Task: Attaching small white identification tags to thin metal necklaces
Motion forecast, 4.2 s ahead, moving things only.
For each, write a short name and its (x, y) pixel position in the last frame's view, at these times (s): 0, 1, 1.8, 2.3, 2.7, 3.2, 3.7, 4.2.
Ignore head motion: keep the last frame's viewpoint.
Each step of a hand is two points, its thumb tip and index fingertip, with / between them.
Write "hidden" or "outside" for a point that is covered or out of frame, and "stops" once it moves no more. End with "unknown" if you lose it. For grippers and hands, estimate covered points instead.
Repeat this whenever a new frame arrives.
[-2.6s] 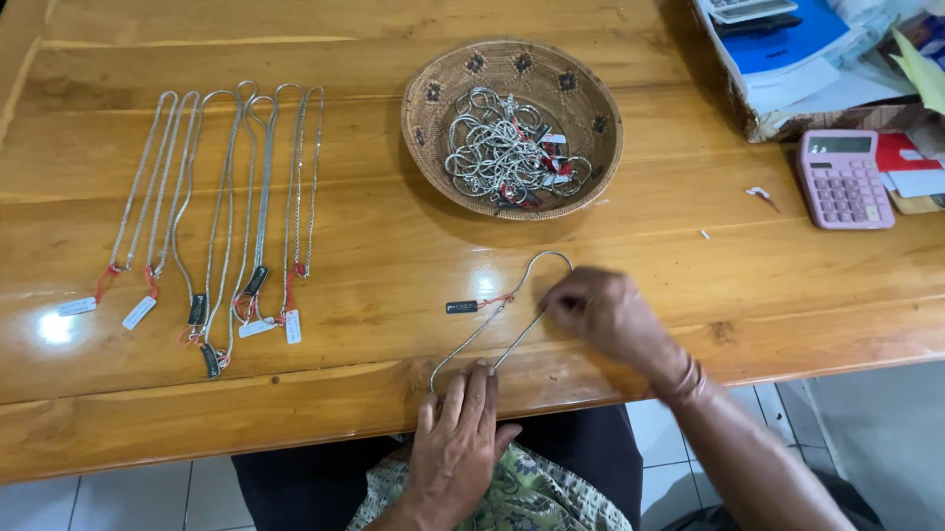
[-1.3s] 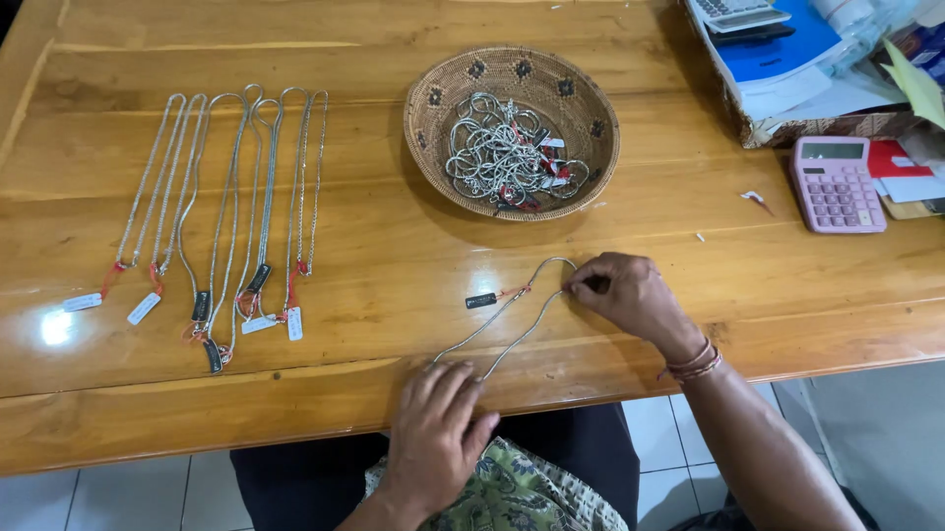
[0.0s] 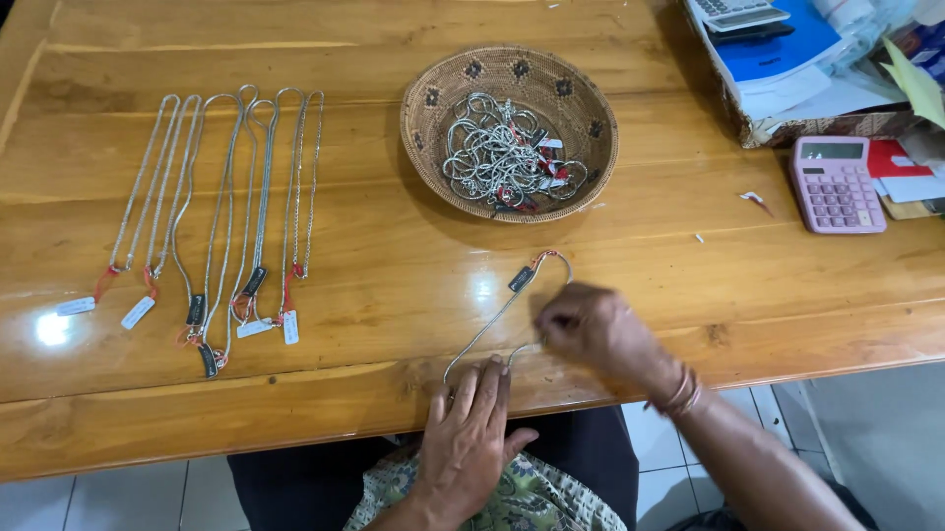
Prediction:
silver chain necklace with tag: (511, 310) (545, 294) (530, 327) (522, 335) (528, 333) (526, 341) (518, 340) (527, 350)
left hand: (537, 434)/(506, 367) (526, 294)/(528, 280) (532, 286)/(539, 289) (537, 323)/(534, 308) (535, 332)/(535, 318) (533, 346)/(535, 330) (526, 346)/(529, 331) (526, 357)/(531, 332)
right hand: (545, 323)/(537, 329) (574, 276)/(574, 266) (551, 288)/(551, 283) (542, 301)/(539, 297) (557, 300)/(553, 295) (531, 340)/(529, 333) (526, 329)/(523, 323) (538, 332)/(536, 322)

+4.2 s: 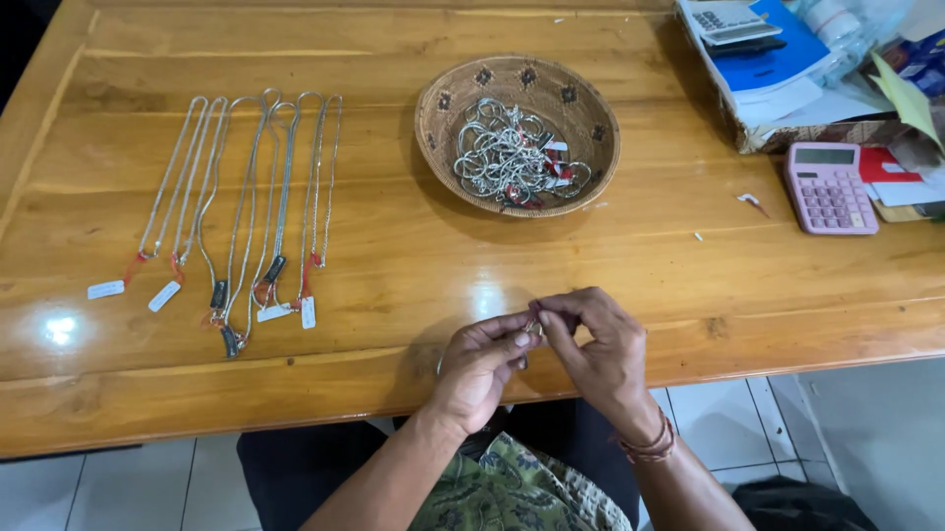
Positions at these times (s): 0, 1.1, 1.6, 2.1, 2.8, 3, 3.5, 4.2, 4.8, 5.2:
silver chain necklace with tag: (533, 330) (533, 351) (536, 355) (544, 358) (544, 359) (532, 360) (538, 353) (531, 369) stops
left hand: (532, 340)/(536, 317) (526, 362)/(532, 333) (523, 368)/(534, 339) (527, 363)/(532, 359) (544, 368)/(552, 357) (535, 363)/(543, 359) (530, 354)/(538, 358) (530, 360)/(541, 371) stops
right hand: (544, 310)/(542, 301) (549, 339)/(550, 326) (578, 326)/(572, 312) (565, 352)/(551, 349) (564, 347)/(559, 317) (545, 372)/(547, 349) (560, 360)/(572, 349) (544, 368)/(544, 349) (533, 363)/(530, 345) (530, 367)/(529, 352)

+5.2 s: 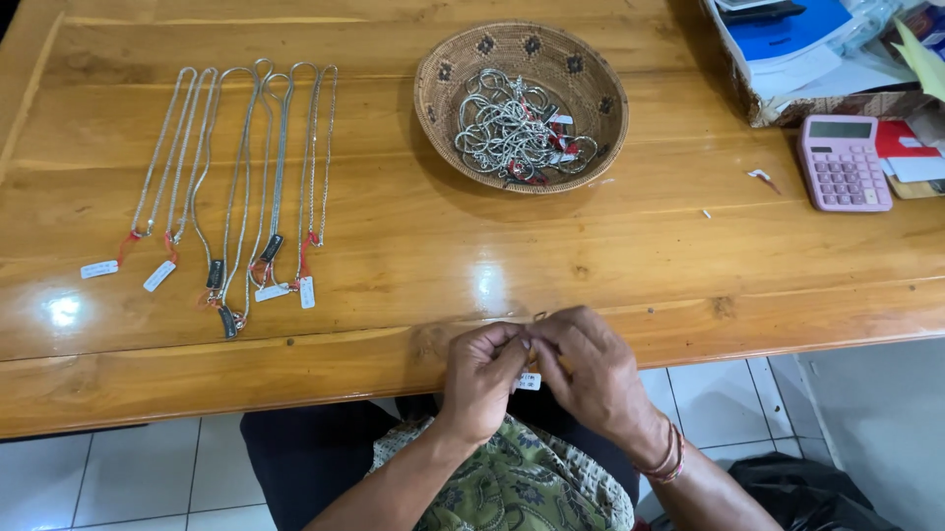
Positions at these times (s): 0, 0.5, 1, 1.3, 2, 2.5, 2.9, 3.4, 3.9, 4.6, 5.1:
silver chain necklace with tag: (532, 345) (534, 352) (537, 348) (540, 350) (527, 334) (522, 331) (520, 350) (515, 354) (512, 368) stops
left hand: (534, 339)/(544, 349) (530, 339)/(543, 345) (530, 342)/(545, 343) (535, 350)/(548, 352) (531, 353)/(532, 344) (532, 360)/(530, 356) (523, 359)/(525, 359) (521, 365)/(523, 363) (517, 373)/(517, 366) (515, 372)/(514, 367) (518, 380)/(519, 376)
right hand: (534, 345)/(533, 330) (542, 340)/(542, 322) (562, 322)/(550, 310) (569, 337)/(555, 331) (568, 342)/(567, 330) (528, 348)/(524, 331) (549, 334)/(535, 322) (536, 348)/(523, 335) (523, 373)/(524, 350) (526, 371)/(519, 349) (521, 375)/(526, 354)

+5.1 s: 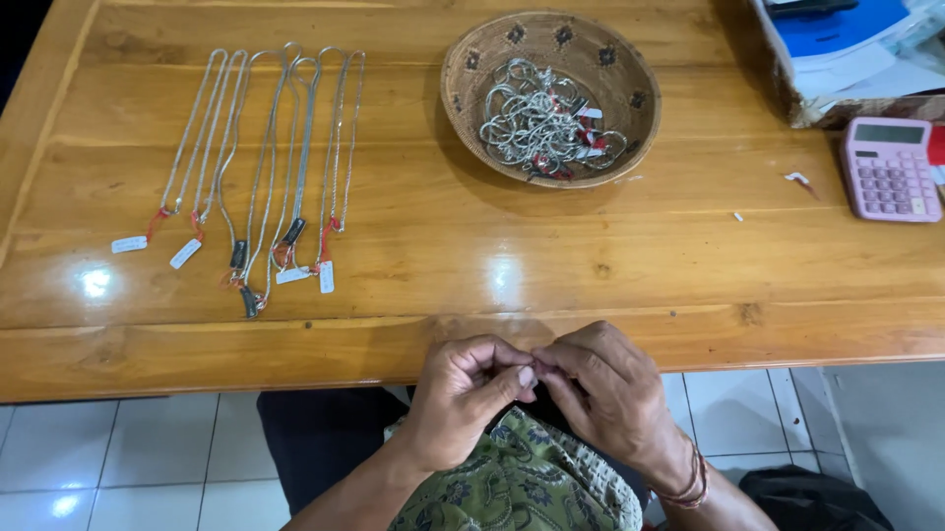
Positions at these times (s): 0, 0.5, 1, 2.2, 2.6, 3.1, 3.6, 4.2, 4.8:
silver chain necklace with tag: (533, 370) (540, 384) (513, 411) (571, 413) (581, 458) (546, 430) (511, 388) (518, 385) (521, 394)
left hand: (535, 377)/(535, 373) (537, 388)/(536, 400) (521, 410)/(521, 415) (572, 421)/(582, 411) (580, 458)/(579, 444) (540, 476)/(556, 479) (517, 410)/(526, 385) (520, 401)/(533, 400) (530, 402)/(530, 404)
right hand: (538, 372)/(545, 352) (555, 387)/(564, 377) (523, 428)/(518, 395) (595, 412)/(581, 391) (595, 433)/(593, 437) (559, 420)/(556, 434) (533, 415)/(522, 402) (532, 406)/(526, 370) (523, 387)/(533, 386)

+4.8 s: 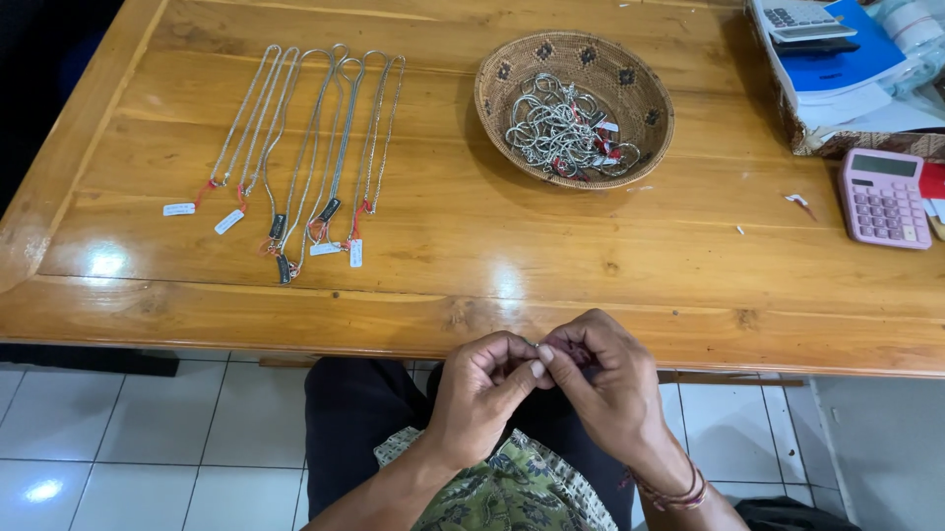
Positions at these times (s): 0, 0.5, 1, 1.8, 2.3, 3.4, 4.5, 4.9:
silver chain necklace with tag: (539, 358) (532, 350) (528, 340) (533, 338) (532, 335) (520, 329) (523, 338) (532, 361)
left hand: (547, 365)/(547, 368) (536, 358)/(539, 372) (532, 356)/(544, 360) (534, 359)/(549, 353) (533, 353)/(543, 345) (524, 362)/(537, 345) (527, 367)/(538, 347) (529, 374)/(541, 362)
right hand: (541, 351)/(550, 351) (543, 349)/(546, 350) (543, 348)/(549, 332) (543, 359)/(550, 347) (554, 333)/(559, 321) (535, 367)/(539, 359) (533, 366)/(532, 349) (537, 350)/(535, 335)

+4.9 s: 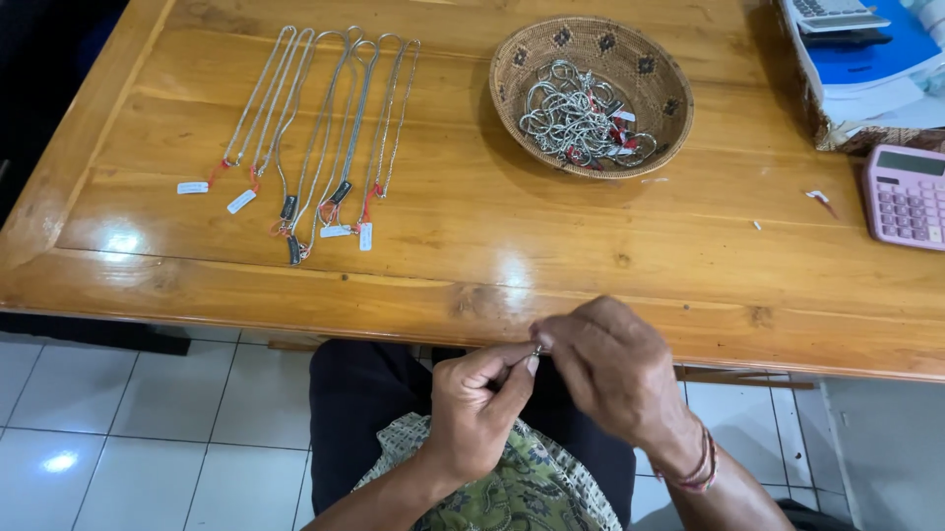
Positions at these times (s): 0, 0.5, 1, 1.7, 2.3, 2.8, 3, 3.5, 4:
silver chain necklace with tag: (537, 351) (535, 345) (525, 338) (521, 356) (523, 350) (538, 355) (533, 350) (521, 353) (505, 361)
left hand: (534, 364)/(547, 352) (525, 363)/(539, 353) (521, 363)/(532, 349) (521, 361)/(531, 367) (511, 354)/(528, 349) (520, 367)/(529, 346) (517, 365)/(531, 374) (514, 360)/(531, 354) (503, 360)/(511, 386)
right hand: (543, 340)/(541, 324) (538, 362)/(541, 346) (547, 346)/(550, 333) (538, 356)/(534, 339) (548, 351)/(540, 304) (561, 353)/(556, 360) (554, 343)/(548, 346) (529, 337)/(527, 322) (519, 369)/(517, 347)

